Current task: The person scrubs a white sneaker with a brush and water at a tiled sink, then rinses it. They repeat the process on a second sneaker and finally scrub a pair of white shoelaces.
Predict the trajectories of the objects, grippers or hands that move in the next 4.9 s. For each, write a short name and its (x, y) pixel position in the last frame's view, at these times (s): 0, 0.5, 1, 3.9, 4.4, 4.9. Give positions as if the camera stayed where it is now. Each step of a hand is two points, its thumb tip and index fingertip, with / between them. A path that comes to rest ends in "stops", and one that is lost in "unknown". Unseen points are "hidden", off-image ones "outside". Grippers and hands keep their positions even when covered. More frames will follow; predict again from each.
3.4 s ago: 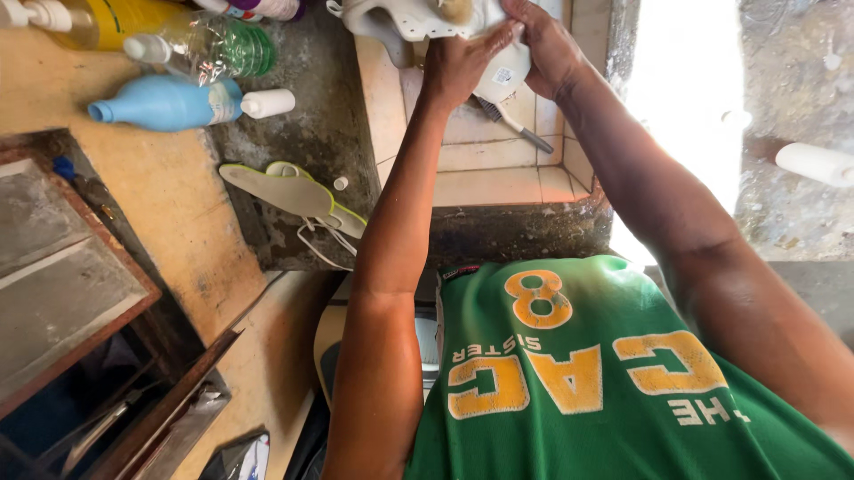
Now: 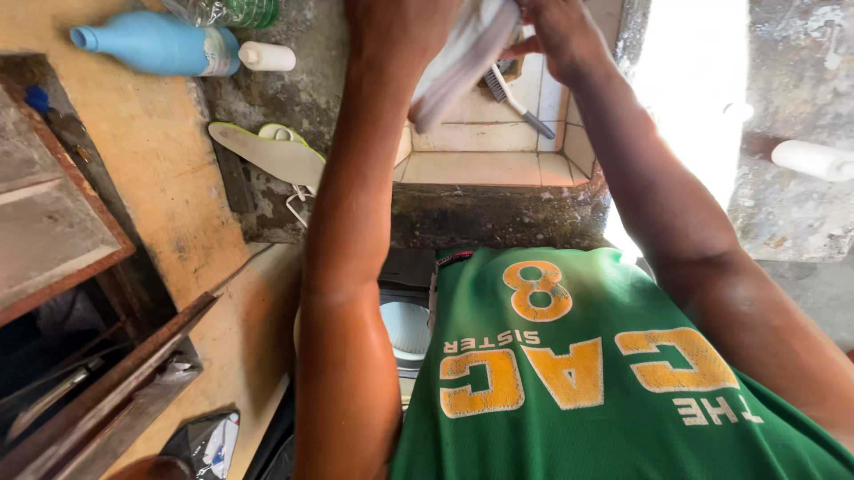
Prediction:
white sneaker: (464, 53) (547, 137) (520, 166) hidden hidden hidden
right hand: outside (555, 164)/(587, 82) (529, 195)/(553, 133) unknown

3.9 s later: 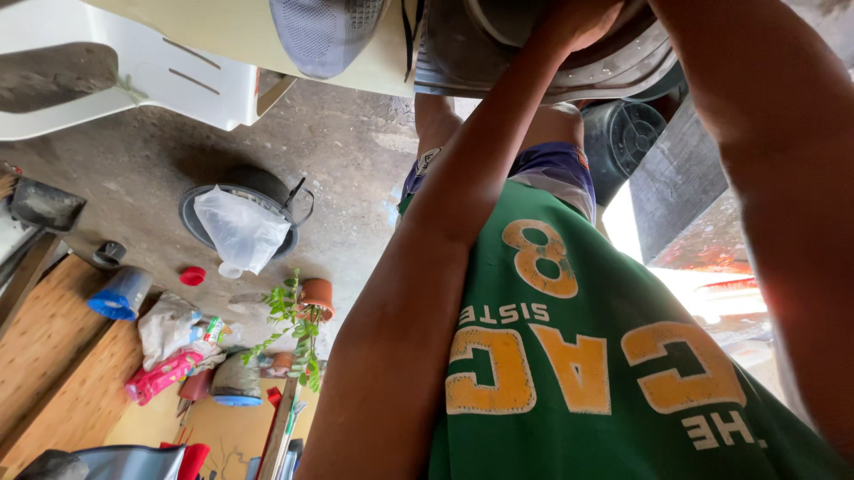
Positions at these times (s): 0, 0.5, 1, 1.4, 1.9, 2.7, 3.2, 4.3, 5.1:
beige washing machine lid: hidden hidden hidden outside (539, 10) outside stops

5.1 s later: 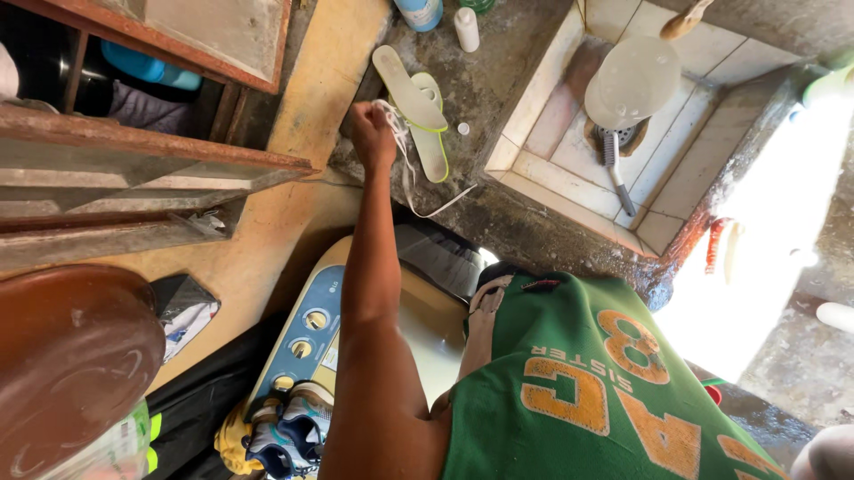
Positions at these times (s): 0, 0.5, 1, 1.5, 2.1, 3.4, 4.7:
white shoelaces: (403, 144) (333, 35) (586, 58) (598, 210) (610, 247) (704, 206) (688, 225)
left hand: (380, 89)/(372, 92) (266, 1)/outside outside (492, 109)/(499, 109) (469, 173)/(469, 176) (563, 163)/(534, 117) (607, 200)/(617, 217)

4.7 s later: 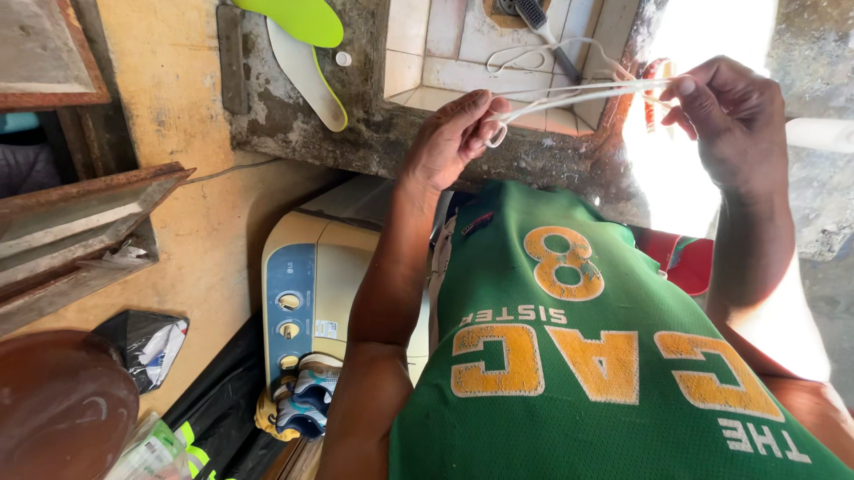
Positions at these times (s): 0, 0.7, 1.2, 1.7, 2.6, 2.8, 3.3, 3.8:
white shoelaces: (574, 93) (597, 94) (609, 95) (622, 101) (683, 101) (683, 144) (601, 140) (520, 168)
left hand: (481, 96)/(502, 110) (475, 86)/(486, 109) (464, 76)/(472, 101) (461, 109)/(474, 111) (488, 75)/(501, 47) (513, 101)/(513, 10) (462, 132)/(468, 151) (450, 155)/(434, 159)
right hand: (683, 82)/(674, 103) (746, 66)/(719, 106) (814, 61)/(776, 98) (834, 79)/(800, 102) (834, 166)/(813, 171) (752, 158)/(746, 164) (790, 154)/(787, 156) (661, 161)/(679, 152)

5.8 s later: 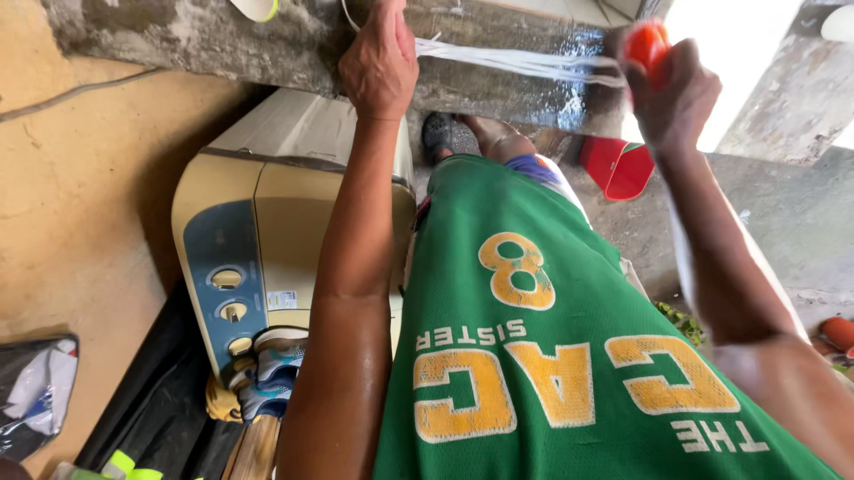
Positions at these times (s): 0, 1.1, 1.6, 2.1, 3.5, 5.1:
white shoelaces: (507, 60) (516, 57) (514, 50) (490, 54) (533, 49) outside
orange scrub brush: (647, 51) outside hidden hidden (782, 89) outside
left hand: (399, 15)/outside (400, 10)/outside (400, 11)/outside (401, 10)/outside (406, 5)/outside outside
right hand: (617, 58)/(640, 56) outside unknown

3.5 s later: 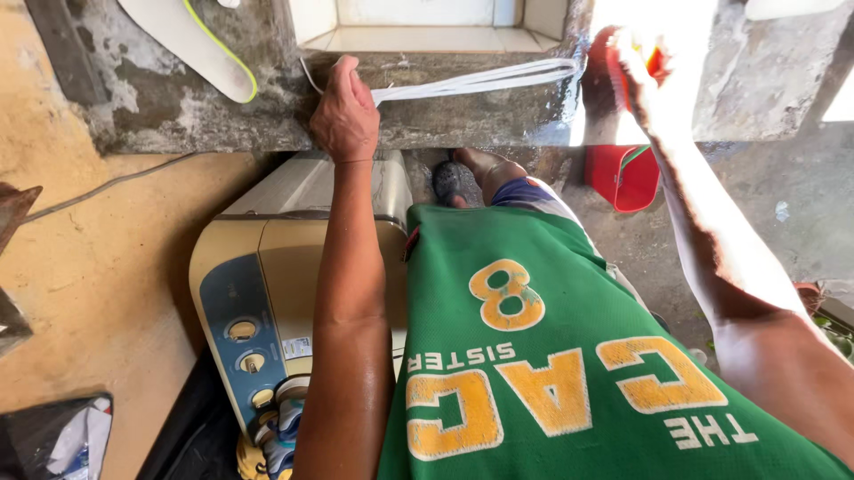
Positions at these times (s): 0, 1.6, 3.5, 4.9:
white shoelaces: (470, 83) outside (430, 82) (509, 75)
orange scrub brush: (638, 64) (667, 100) (412, 28) (651, 70)
left hand: (355, 69)/(350, 51) outside (390, 65)/(381, 79) (399, 68)/(385, 77)
right hand: (618, 42)/(622, 41) (673, 55)/(677, 46) (415, 39)/(425, 15) (649, 35)/(653, 36)

